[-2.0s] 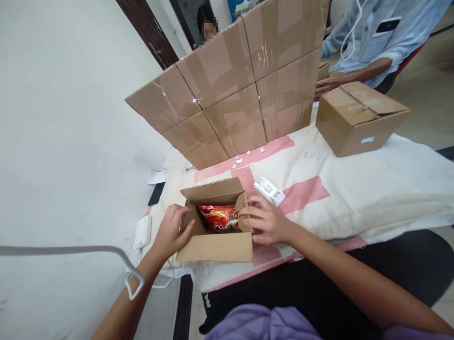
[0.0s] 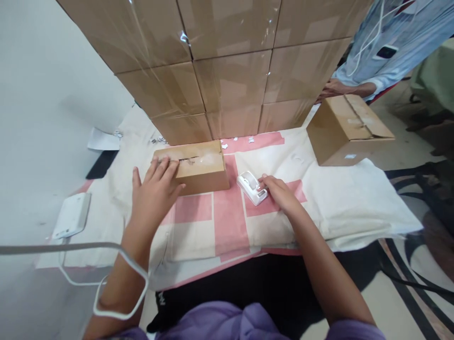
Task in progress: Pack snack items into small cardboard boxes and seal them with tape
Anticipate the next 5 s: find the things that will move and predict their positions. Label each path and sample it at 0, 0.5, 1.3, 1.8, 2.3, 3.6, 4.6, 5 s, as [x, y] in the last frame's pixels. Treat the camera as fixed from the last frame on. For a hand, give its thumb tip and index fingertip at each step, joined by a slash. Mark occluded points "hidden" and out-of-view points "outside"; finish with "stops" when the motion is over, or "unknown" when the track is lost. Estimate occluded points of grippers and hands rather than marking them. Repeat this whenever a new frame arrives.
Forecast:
small narrow cardboard box: [192, 169] [181, 169] stops
white tape dispenser: [252, 187] [257, 189] [258, 189] stops
left hand: [184, 183]/[181, 162] [270, 194]/[267, 170] [271, 192]/[263, 168] [272, 195]/[262, 168] [271, 193]/[262, 169] [268, 192]/[264, 172] [269, 193]/[264, 179] [269, 193]/[265, 180]
right hand: [261, 176]/[259, 190] [257, 184]/[261, 189] [265, 197]/[274, 210] [264, 195]/[276, 211] [264, 195]/[274, 211] [262, 199]/[270, 210] [263, 201]/[264, 207] [262, 202]/[263, 207]

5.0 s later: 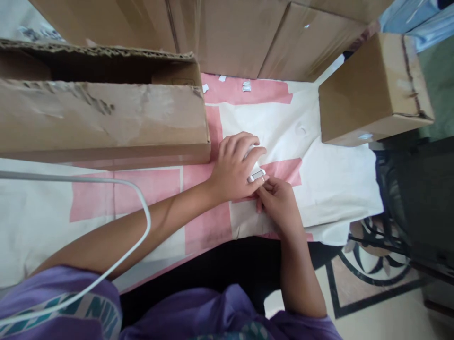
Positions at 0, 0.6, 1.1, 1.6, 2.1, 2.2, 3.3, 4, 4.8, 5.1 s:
right hand: [254, 185]/[254, 191] [261, 185]/[261, 190] [260, 190]/[260, 187] [259, 193]/[257, 187] [261, 191]/[260, 195] [262, 193]/[263, 200] [267, 192]/[283, 208] [265, 186]/[281, 205] [263, 187]/[279, 206] [260, 185]/[278, 203]

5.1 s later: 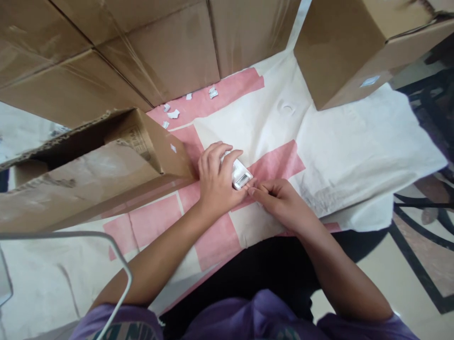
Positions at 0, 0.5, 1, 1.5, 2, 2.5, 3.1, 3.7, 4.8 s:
left hand: [258, 179]/[243, 153] [258, 177]/[245, 153] [258, 186]/[250, 158] [231, 165]/[236, 145] [259, 185]/[230, 137] [255, 181]/[233, 140] [258, 182]/[233, 142] [256, 179]/[231, 137] [233, 162]/[222, 139]

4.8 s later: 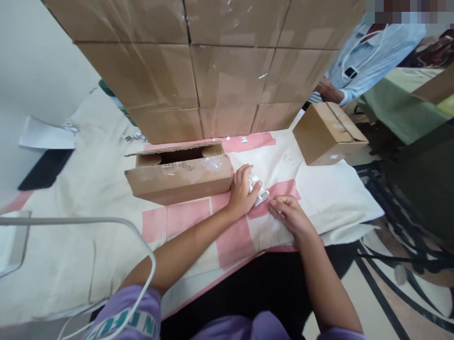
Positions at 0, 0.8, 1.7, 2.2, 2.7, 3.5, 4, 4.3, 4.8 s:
strip of clear tape: hidden hidden hidden [275, 210] [242, 187] [137, 143] [203, 163] [208, 164] [206, 165]
left hand: [259, 182]/[254, 167] [261, 183]/[253, 167] [260, 181]/[252, 166] [260, 185]/[259, 168] [250, 196]/[244, 173] [120, 123]/[118, 146] [203, 151]/[191, 158] [206, 163]/[197, 160] [205, 151]/[200, 151]
right hand: [270, 200]/[285, 213] [261, 200]/[278, 210] [262, 207]/[277, 211] [279, 205]/[293, 220] [245, 187]/[276, 207] [205, 164]/[209, 133] [212, 163]/[226, 132] [216, 164]/[226, 134] [217, 165]/[207, 149]

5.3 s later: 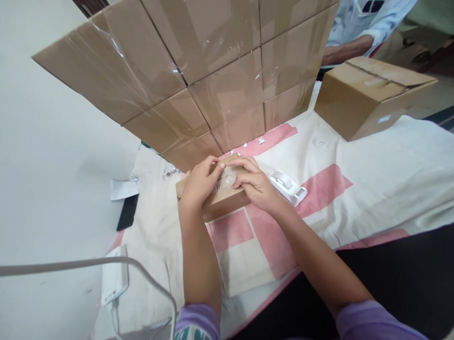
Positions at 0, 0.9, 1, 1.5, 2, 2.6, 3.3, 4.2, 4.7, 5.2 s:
small white label sticker: [261, 140] [261, 140] [261, 140] [261, 140] [262, 137] [247, 134] [226, 145] [225, 142] [225, 144] [224, 139]
left hand: [222, 164]/[222, 167] [227, 166]/[221, 169] [227, 166]/[221, 169] [228, 166]/[222, 167] [229, 165]/[223, 167] [228, 165]/[223, 166] [224, 153]/[228, 155] [227, 153]/[228, 149] [219, 148]/[222, 150] [226, 151]/[227, 151]
right hand: [241, 179]/[236, 193] [274, 148]/[270, 152] [287, 138]/[284, 143] [260, 131]/[262, 136] [263, 134]/[262, 137] [247, 132]/[247, 134] [229, 142]/[229, 142] [234, 145]/[226, 137] [232, 143]/[226, 141] [228, 144]/[228, 130]

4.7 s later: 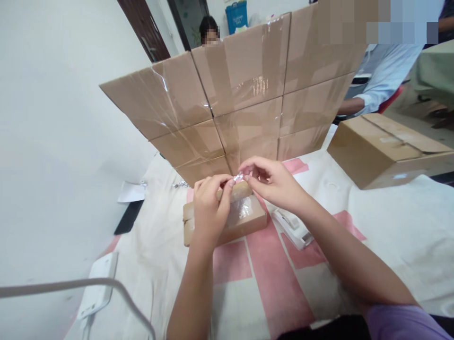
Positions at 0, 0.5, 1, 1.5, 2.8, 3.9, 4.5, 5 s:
small white label sticker: [238, 178] [238, 174] [237, 178] [234, 179] [233, 183] [224, 178] [237, 180] [248, 181]
small white paper scrap: hidden hidden hidden hidden hidden [245, 178] [255, 173] hidden
left hand: [232, 181]/[235, 183] [238, 185]/[239, 184] [235, 187]/[237, 181] [233, 187]/[237, 188] [230, 187]/[231, 192] [219, 180]/[221, 187] [233, 185]/[236, 186] [241, 189]/[243, 191]
right hand: [245, 179]/[240, 175] [242, 180]/[244, 166] [244, 185]/[236, 170] [239, 186]/[236, 173] [239, 189]/[233, 175] [252, 178]/[244, 171] [256, 173]/[256, 182] [244, 187]/[249, 193]

